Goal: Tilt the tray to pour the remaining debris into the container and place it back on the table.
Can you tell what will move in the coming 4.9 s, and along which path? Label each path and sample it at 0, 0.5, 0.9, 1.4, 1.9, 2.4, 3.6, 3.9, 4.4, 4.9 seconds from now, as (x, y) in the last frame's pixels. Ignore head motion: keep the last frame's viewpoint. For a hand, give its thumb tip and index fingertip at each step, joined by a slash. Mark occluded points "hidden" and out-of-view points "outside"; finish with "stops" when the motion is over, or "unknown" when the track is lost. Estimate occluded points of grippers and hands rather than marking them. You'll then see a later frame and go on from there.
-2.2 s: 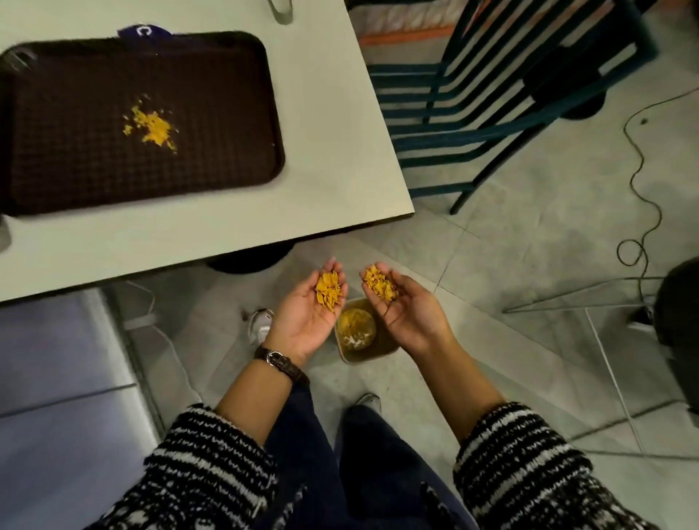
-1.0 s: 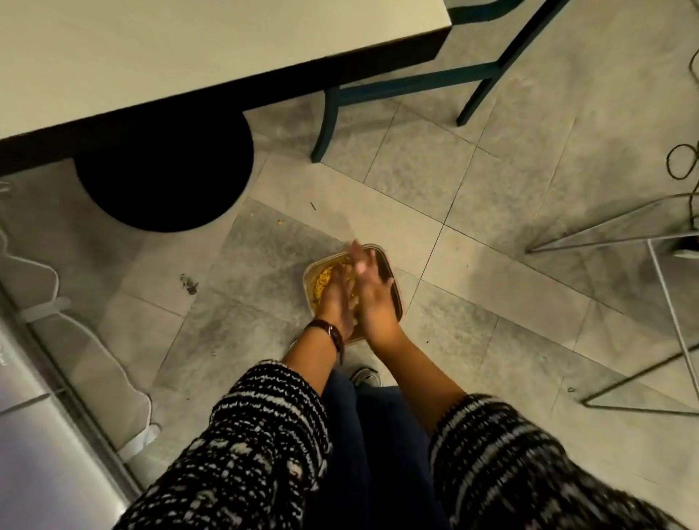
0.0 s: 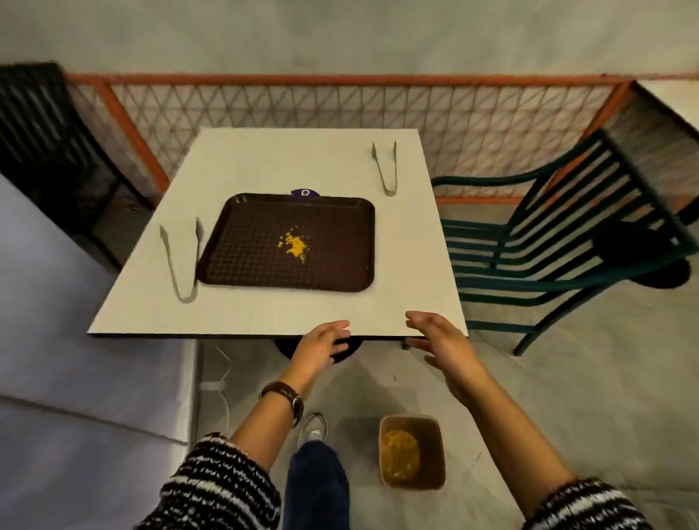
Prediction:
brown plastic tray: (289, 243) (289, 243) (288, 245) (304, 263) (340, 331) (428, 413) (444, 529) (432, 505) (431, 484) (432, 492)
small pile of yellow crumbs: (294, 245) (294, 245) (292, 243) (304, 262) (333, 327) (418, 404) (430, 501) hidden hidden hidden
left hand: (339, 327)/(351, 323) (260, 257)/(271, 256) (243, 247)/(253, 245) (256, 278)/(267, 275) (307, 399)/(303, 397) (330, 461)/(341, 460) outside outside outside outside
right hand: (411, 311)/(406, 309) (325, 222)/(326, 216) (337, 208)/(332, 193) (375, 271)/(379, 254) (385, 398)/(407, 367) (522, 473)/(516, 464) outside (481, 515)/(482, 507) (476, 492)/(479, 462) (479, 483)/(471, 461)

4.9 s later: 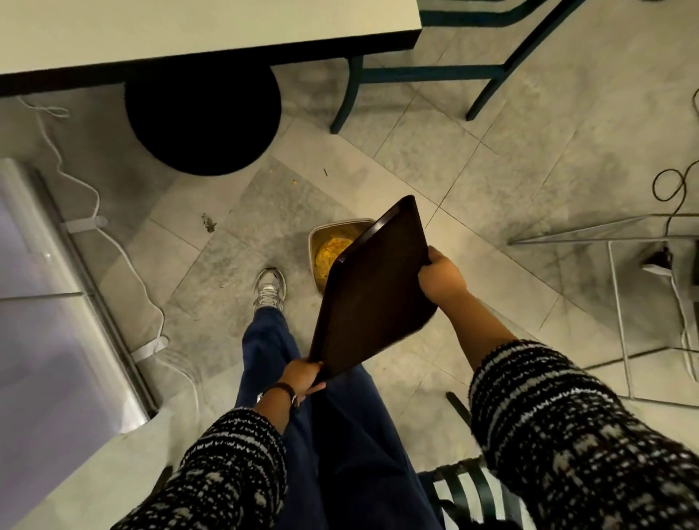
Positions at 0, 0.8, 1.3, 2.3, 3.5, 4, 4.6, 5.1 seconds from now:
brown plastic tray: (374, 290) outside (200, 156) outside outside outside outside outside
left hand: (323, 364)/(325, 366) outside/(277, 402) outside outside outside outside outside outside
right hand: (428, 275)/(419, 252) outside (431, 266)/(423, 227) (107, 106)/outside outside outside outside outside

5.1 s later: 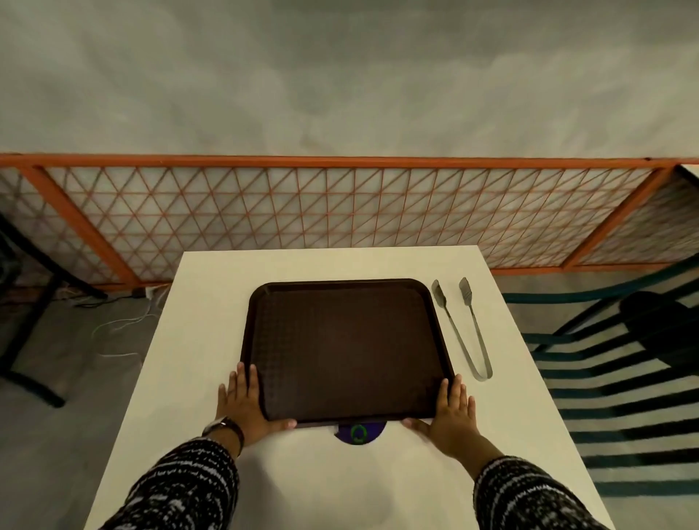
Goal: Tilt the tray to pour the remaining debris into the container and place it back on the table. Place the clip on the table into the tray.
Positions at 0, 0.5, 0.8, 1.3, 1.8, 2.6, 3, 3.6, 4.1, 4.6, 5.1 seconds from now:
brown plastic tray: (344, 350) (347, 320) (345, 316) stops
metal tongs with narrow tips: outside outside outside outside outside (306, 303) (310, 310) (313, 317) stops
metal tongs with wide tips: (464, 328) (464, 328) (464, 328) (464, 328) (464, 328) (464, 328) (464, 328) (464, 328) (460, 317) (427, 298) (384, 312)
left hand: (300, 418)/(250, 361) (301, 378)/(259, 328) (305, 366)/(260, 324) outside/(211, 493) outside (322, 336)/(288, 306) (322, 341)/(291, 314) (285, 390)/(259, 369) stops
right hand: (398, 410)/(449, 377) (399, 376)/(440, 345) (401, 372)/(444, 336) outside/(370, 481) outside outside/(419, 488) outside/(421, 493) (461, 383)/(469, 356) (460, 349)/(468, 332) (427, 330)/(441, 305) (385, 341)/(406, 317)

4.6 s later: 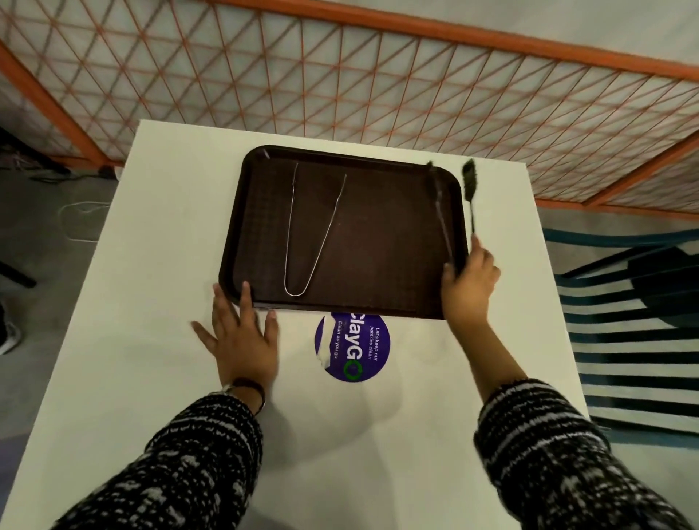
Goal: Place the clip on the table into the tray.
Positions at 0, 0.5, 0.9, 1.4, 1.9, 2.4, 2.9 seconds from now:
metal tongs with wide tips: (459, 224) (401, 235) (399, 236) (392, 235) stops
right hand: (452, 264)/(476, 236) (397, 272)/(428, 245) (398, 273)/(421, 247) (381, 268)/(410, 250) (324, 265)/(356, 232) (280, 271)/(323, 239) (283, 269)/(325, 236)

